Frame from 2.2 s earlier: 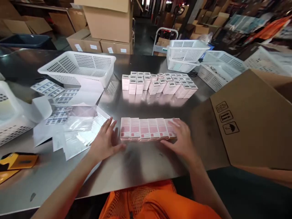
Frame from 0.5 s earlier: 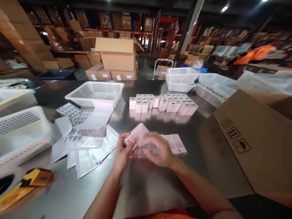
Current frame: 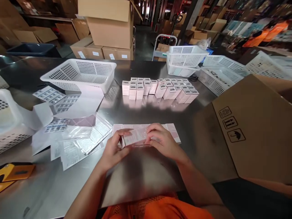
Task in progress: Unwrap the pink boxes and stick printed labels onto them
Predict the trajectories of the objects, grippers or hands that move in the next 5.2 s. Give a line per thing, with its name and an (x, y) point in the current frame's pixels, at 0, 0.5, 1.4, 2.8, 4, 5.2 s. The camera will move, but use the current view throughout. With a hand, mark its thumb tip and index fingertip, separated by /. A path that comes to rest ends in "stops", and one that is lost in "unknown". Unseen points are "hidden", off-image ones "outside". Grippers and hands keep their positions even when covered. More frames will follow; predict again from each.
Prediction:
small pink box: (135, 136) (128, 138) (173, 120) hidden (182, 133) (182, 133)
small pink box: hidden hidden hidden (172, 109) (129, 144) (130, 148)
bunch of clear plastic wrap: hidden (144, 147) (86, 134) (124, 179) (122, 164) (113, 158)
left hand: (130, 145)/(127, 134) (118, 129)/(119, 127) (80, 129)/(75, 141) (137, 147)/(140, 140) (120, 136)/(116, 130) (92, 133)/(95, 147)
right hand: (146, 139)/(146, 143) (153, 149)/(150, 147) (192, 114)/(182, 106) (169, 119)/(164, 111) (142, 148)/(141, 153) (140, 162)/(145, 140)

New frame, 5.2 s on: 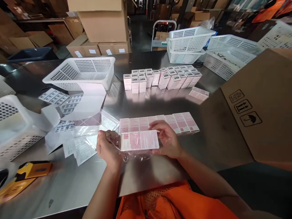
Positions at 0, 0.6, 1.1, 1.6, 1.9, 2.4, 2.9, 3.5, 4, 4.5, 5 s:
small pink box: (140, 141) (147, 128) (147, 129) (216, 113) (201, 121) stops
small pink box: (199, 94) (199, 94) (199, 94) (199, 94) (199, 94) (192, 89) (139, 128) (140, 135) (128, 133) (131, 138) (148, 139)
bunch of clear plastic wrap: (124, 151) (135, 164) (138, 155) (133, 148) (136, 160) (135, 160) (131, 152) (133, 156) (125, 157) (120, 143) (120, 144)
left hand: (101, 128)/(105, 142) (137, 131)/(135, 129) (137, 131)/(128, 134) (124, 131)/(116, 124) (129, 137)/(124, 142) (141, 138)/(140, 133) (134, 137)/(132, 135) (129, 134)/(131, 129) (117, 123)/(121, 118) (111, 123)/(113, 128) (108, 127)/(104, 137)
right hand: (153, 152)/(155, 131) (161, 129)/(165, 126) (179, 123)/(178, 115) (216, 103)/(217, 99) (197, 108)/(199, 106) (190, 87)/(188, 90) (152, 126)/(152, 103) (156, 134)/(155, 137) (166, 135)/(167, 141) (149, 139)/(155, 120) (155, 148)/(153, 131)

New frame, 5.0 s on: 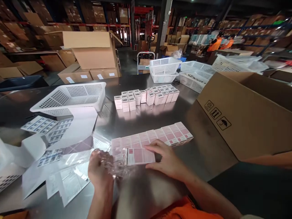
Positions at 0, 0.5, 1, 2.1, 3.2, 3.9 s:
small pink box: (141, 156) (200, 130) (192, 130) (191, 128) stops
small pink box: hidden hidden hidden (133, 139) (122, 154) (116, 144)
bunch of clear plastic wrap: (114, 166) (115, 159) hidden (135, 182) (112, 174) (113, 165)
left hand: (101, 150)/(97, 162) (111, 153)/(102, 156) unknown
right hand: (148, 165)/(145, 147) (202, 125)/(195, 121) (185, 125)/(180, 118) (139, 161)/(127, 159) (148, 151)/(147, 161) (183, 122)/(192, 122)

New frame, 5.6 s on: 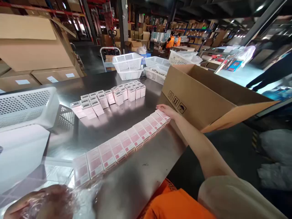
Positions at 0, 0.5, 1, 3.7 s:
right hand: (157, 107)/(156, 108) (122, 176)/(111, 155) (78, 152)/(56, 135) (104, 159)/(101, 157)

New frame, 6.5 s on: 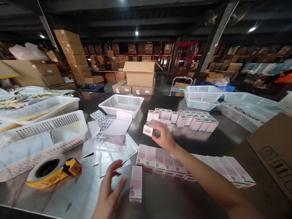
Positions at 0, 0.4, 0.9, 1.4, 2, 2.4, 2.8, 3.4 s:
small pink box: (151, 129) (150, 150) (153, 157) (139, 152) (149, 158) (159, 188) (152, 188) (149, 182)
clear plastic wrap: hidden hidden (154, 156) (151, 156) (135, 153) (106, 143) (107, 165) (109, 207)
left hand: (126, 172)/(122, 161) (152, 153)/(142, 141) (151, 156)/(143, 147) (136, 143)/(134, 141) (135, 146)/(131, 157) (115, 141)/(106, 144) (135, 201)/(129, 176) (133, 175)/(129, 158)
right hand: (152, 130)/(151, 126) (167, 155)/(165, 143) (168, 168)/(167, 171) (171, 179)/(167, 170) (159, 162)/(156, 159) (162, 167)/(156, 162) (149, 211)/(147, 180) (159, 149)/(160, 139)

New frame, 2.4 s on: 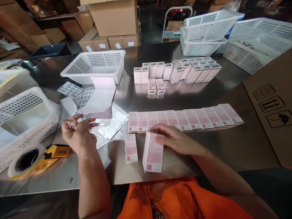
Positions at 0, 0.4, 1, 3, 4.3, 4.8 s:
small pink box: (153, 152) (148, 148) (144, 146) stops
small pink box: (152, 86) (152, 86) (152, 86) (137, 127) (159, 148) (156, 145)
clear plastic wrap: (75, 125) (87, 149) (103, 183) hidden hidden hidden
clear plastic wrap: hidden hidden hidden (137, 126) hidden (113, 133)
left hand: (89, 119)/(76, 126) (132, 164)/(123, 145) (123, 148)/(117, 131) (126, 120)/(123, 109) unknown
right hand: (155, 134)/(148, 129) (147, 167)/(142, 145) (151, 114)/(151, 102) (164, 127)/(161, 131) (161, 151)/(160, 135) (161, 125)/(156, 113)

